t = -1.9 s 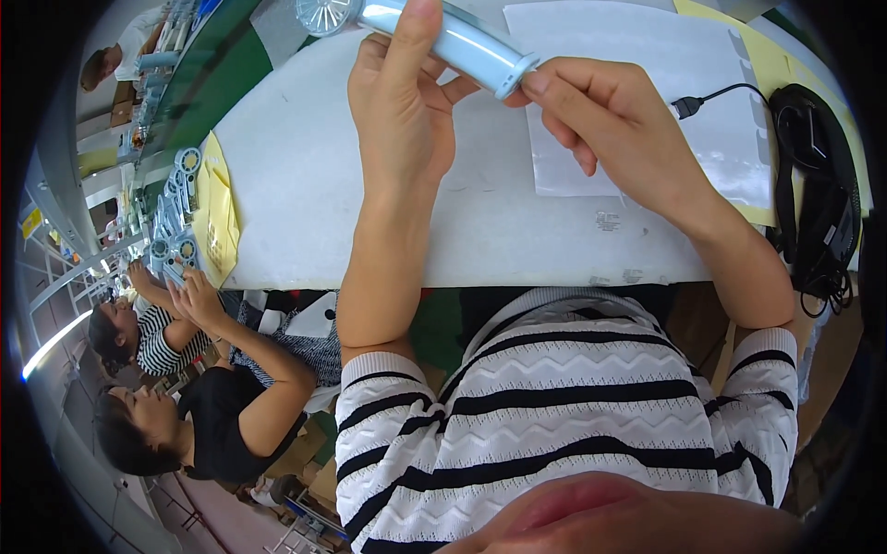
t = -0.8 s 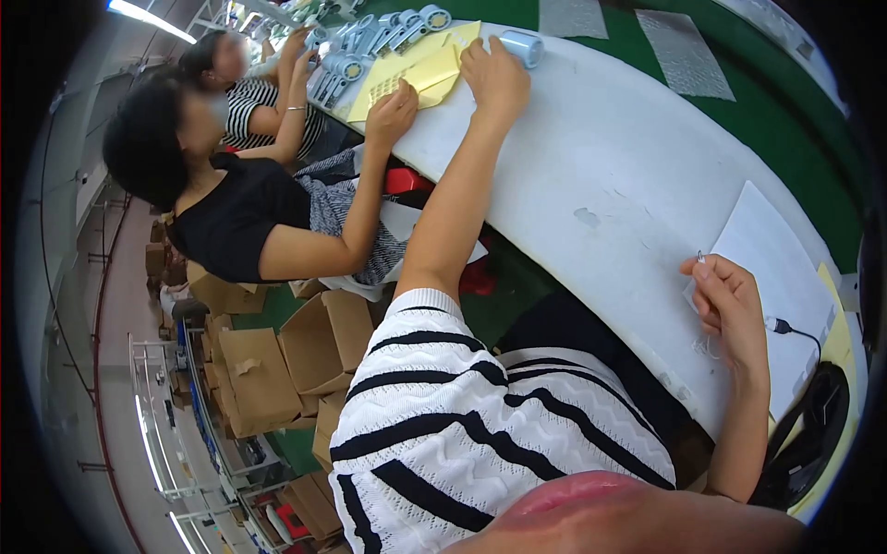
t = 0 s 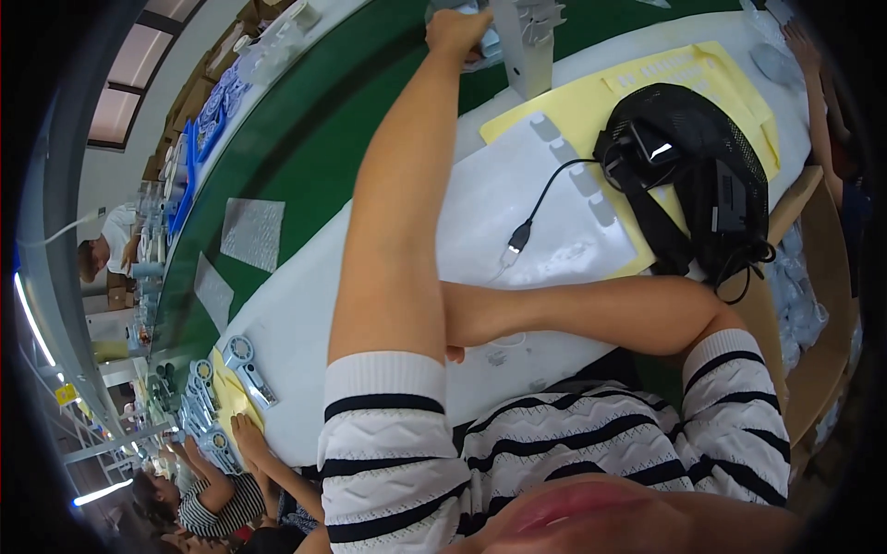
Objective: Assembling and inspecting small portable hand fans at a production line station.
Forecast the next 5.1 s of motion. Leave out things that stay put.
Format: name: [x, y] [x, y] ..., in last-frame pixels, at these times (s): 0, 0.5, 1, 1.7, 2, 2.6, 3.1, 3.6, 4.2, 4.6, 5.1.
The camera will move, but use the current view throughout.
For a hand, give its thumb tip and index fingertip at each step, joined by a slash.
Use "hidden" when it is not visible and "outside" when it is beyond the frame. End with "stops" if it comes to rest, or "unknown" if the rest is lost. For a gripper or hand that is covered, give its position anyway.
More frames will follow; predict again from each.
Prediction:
light blue hand fan: [478, 33] [326, 232] [325, 298] [339, 263] [231, 302] [255, 324] [269, 336] stops
light blue hand fan: hidden hidden hidden hidden hidden hidden hidden [381, 96] [329, 289] [307, 286] [283, 285]
white USB charging cable: [504, 263] [422, 341] [432, 349] [442, 334] [420, 342] [457, 363] [515, 314] [446, 305] [442, 354] [444, 347] [429, 330]
left hand: [478, 22]/[463, 29] [296, 187]/[321, 188] [309, 291]/[334, 263] [317, 266]/[320, 251] [220, 314]/[223, 294] [275, 210]/[254, 197] [560, 2]/outside [369, 73]/[367, 63] [278, 275]/[324, 253] [277, 268]/[322, 229] [268, 271]/[275, 250]
right hand: [421, 347]/[429, 356] [395, 322]/[406, 340] [400, 318]/[410, 341] [406, 279]/[409, 298] [408, 304]/[415, 317] [411, 371]/[425, 392] [509, 302]/[497, 331] [412, 285]/[415, 318] [403, 305]/[412, 335] [408, 283]/[407, 308] [418, 282]/[428, 302]

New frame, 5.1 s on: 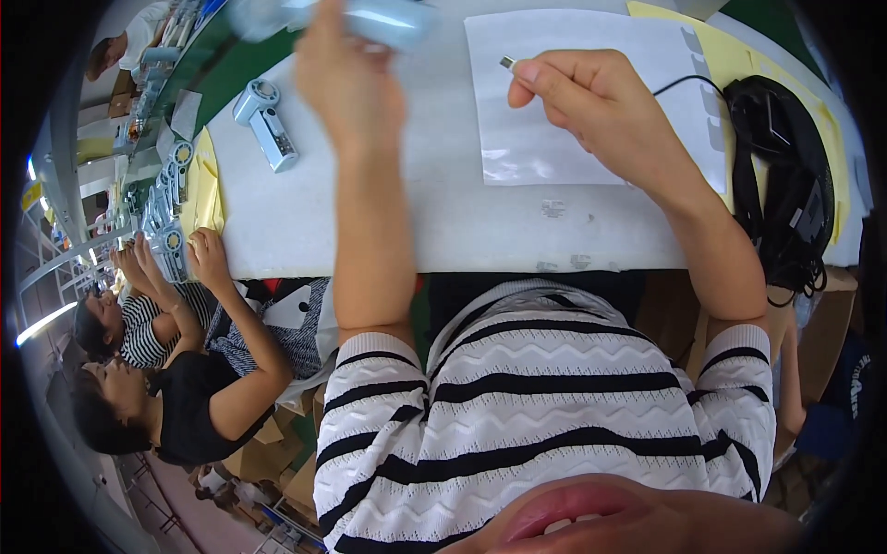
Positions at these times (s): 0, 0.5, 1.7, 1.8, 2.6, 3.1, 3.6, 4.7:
light blue hand fan: [340, 19] [295, 101] [294, 121] stops
white USB charging cable: [561, 108] [796, 186] hidden hidden hidden [775, 224] stops
sheet of gray stickers: [607, 100] [607, 100] [588, 84] [573, 70] [617, 74] [589, 50] [549, 40] [489, 80]
left hand: [326, 4]/outside [305, 109]/[279, 110] [672, 47]/[634, 16] [678, 50]/[646, 18] [668, 38]/outside [604, 32]/[607, 56] outside [396, 97]/[398, 95]

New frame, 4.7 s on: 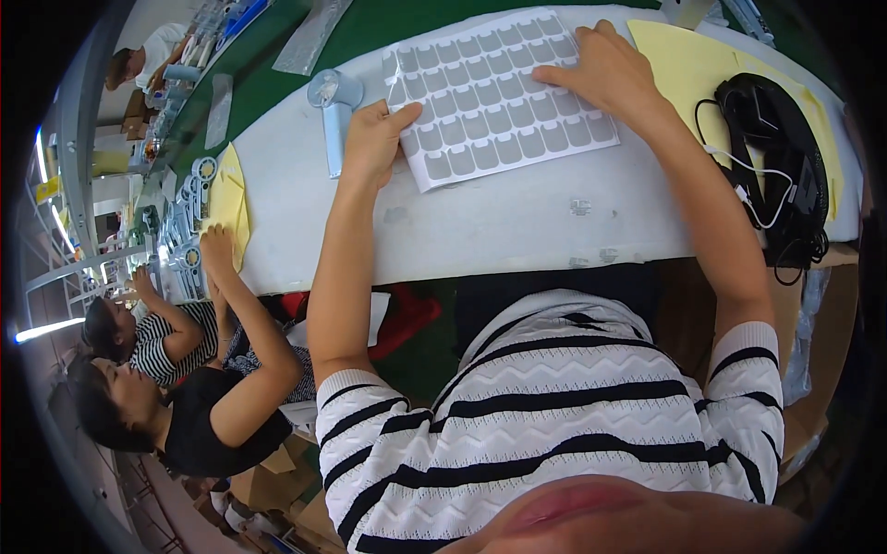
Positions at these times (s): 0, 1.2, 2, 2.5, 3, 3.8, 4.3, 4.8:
light blue hand fan: hidden hidden outside outside [394, 41] [440, 26] [261, 81] [303, 120]
white USB charging cable: [759, 187] [759, 187] [772, 184] [705, 165] [541, 130] [581, 113] [612, 201] [619, 175]
sheet of gray stickers: [499, 97] [553, 115] stops
left hand: [416, 111]/[416, 111] [448, 92]/[410, 64] outside outside [355, 14]/[392, 10] [397, 7]/outside [244, 87]/[256, 68] outside/[365, 5]
right hand: [556, 69]/[581, 40] [607, 77]/[617, 35] [728, 161]/[724, 145] [670, 161]/[653, 150] [495, 91]/[485, 144] [540, 62]/[513, 101] [529, 124]/[531, 168] [538, 135]/[537, 172]

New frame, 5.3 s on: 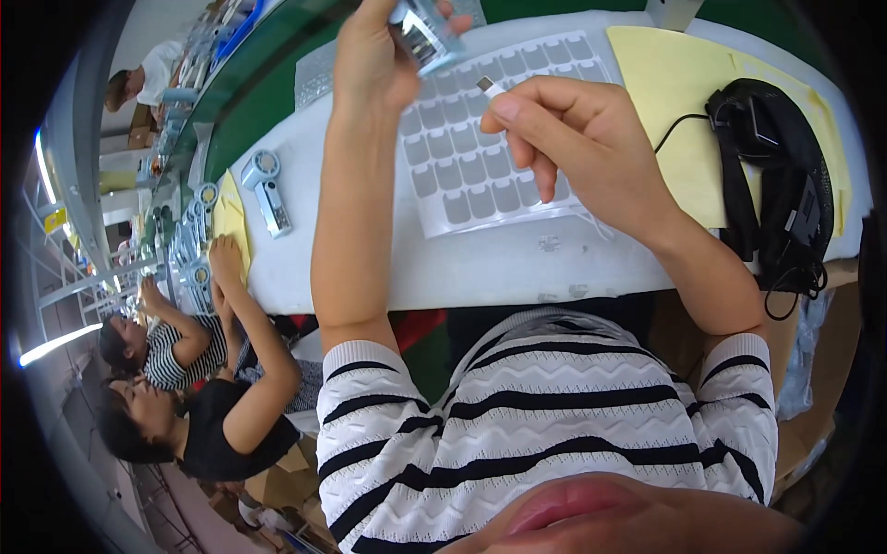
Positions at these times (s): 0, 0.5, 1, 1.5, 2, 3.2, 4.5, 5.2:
light blue hand fan: [419, 28] [409, 81] [400, 69] [449, 64] [319, 115] [437, 180] [434, 190] [451, 197]
white USB charging cable: [575, 201] [533, 184] [571, 219] [575, 165] [636, 210] stops
gray sticker: hidden hidden hidden hidden hidden hidden [424, 200] [402, 220]
left hand: outside [397, 15]/[420, 36] [409, 23]/[432, 17] [411, 23]/[428, 20] [277, 101]/[313, 75] [430, 99]/[481, 142] [433, 248]/[467, 192] [455, 263]/[473, 186]
right hand: [505, 110]/[487, 139] [489, 143]/[478, 173] [504, 123]/[488, 153] [520, 99]/[513, 124] [630, 93]/[643, 77] [541, 178]/[542, 168] [431, 191]/[437, 186] [398, 212]/[420, 225]

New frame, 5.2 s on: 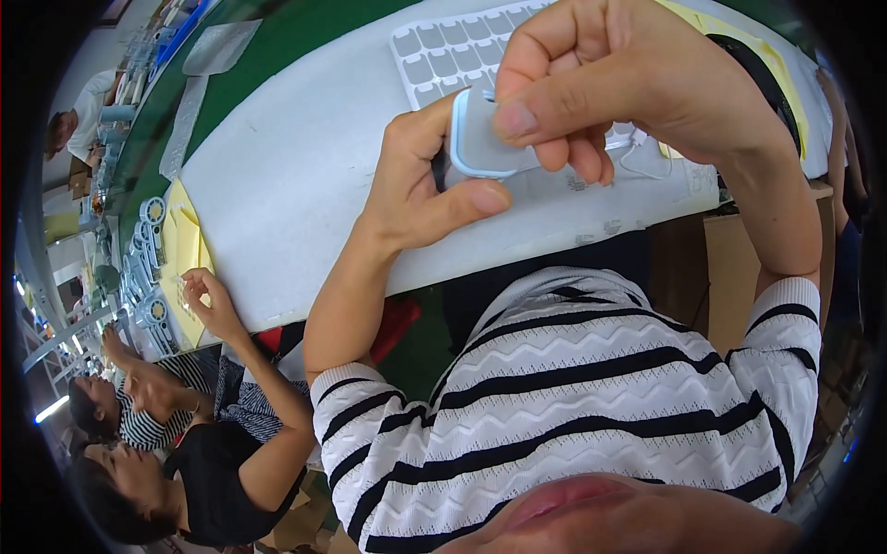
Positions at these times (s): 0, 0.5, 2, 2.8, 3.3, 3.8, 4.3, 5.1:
light blue hand fan: [480, 141] [481, 142] [481, 71] [286, 154] [286, 154] [286, 154] [286, 154] hidden
light blue hand fan: hidden hidden hidden hidden hidden hidden [377, 195] [503, 99]
gray sticker: [485, 136] [487, 137] [511, 58] hidden hidden hidden hidden hidden
left hand: [510, 205]/[508, 126] [511, 210]/[508, 128] [446, 121]/[444, 55] [138, 280]/[135, 284] [145, 211]/[150, 180] [85, 244]/[96, 239] [324, 166]/[275, 193] [557, 98]/[534, 54]
right hand: [488, 122]/[503, 145] [486, 128]/[504, 147] outside/[515, 11] [615, 59]/[589, 40] [635, 56]/[631, 56] [549, 6]/[551, 3] [547, 3]/[550, 1] [542, 1]/[550, 6]

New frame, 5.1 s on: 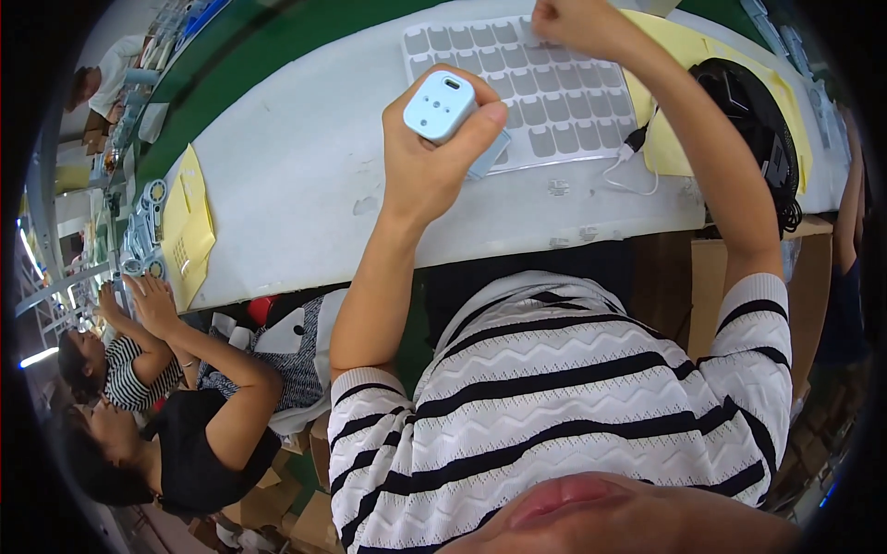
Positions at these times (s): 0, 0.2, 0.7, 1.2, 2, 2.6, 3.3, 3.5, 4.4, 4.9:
light blue hand fan: [450, 119] [405, 99] [488, 113] [494, 115] [495, 114] [503, 109] [529, 128] [550, 124] outside outside
gray sticker: hidden [534, 34] [493, 112] [497, 116] [497, 117] [504, 114] [518, 138] [523, 134] hidden hidden
left hand: [501, 119]/[484, 78] [506, 106]/[469, 61] [540, 128]/[507, 95] [553, 128]/[521, 94] [555, 132]/[523, 95] [558, 130]/[527, 93] [557, 120]/[528, 87] [551, 122]/[536, 90] outside outside
right hand: [526, 22]/[536, 28] [579, 6]/[560, 13] [485, 97]/[499, 101] [485, 105]/[501, 114] [488, 99]/[504, 114] [491, 98]/[510, 112] [510, 105]/[497, 94] [542, 71]/[525, 59] [646, 113]/[654, 98] [663, 149]/[646, 153]

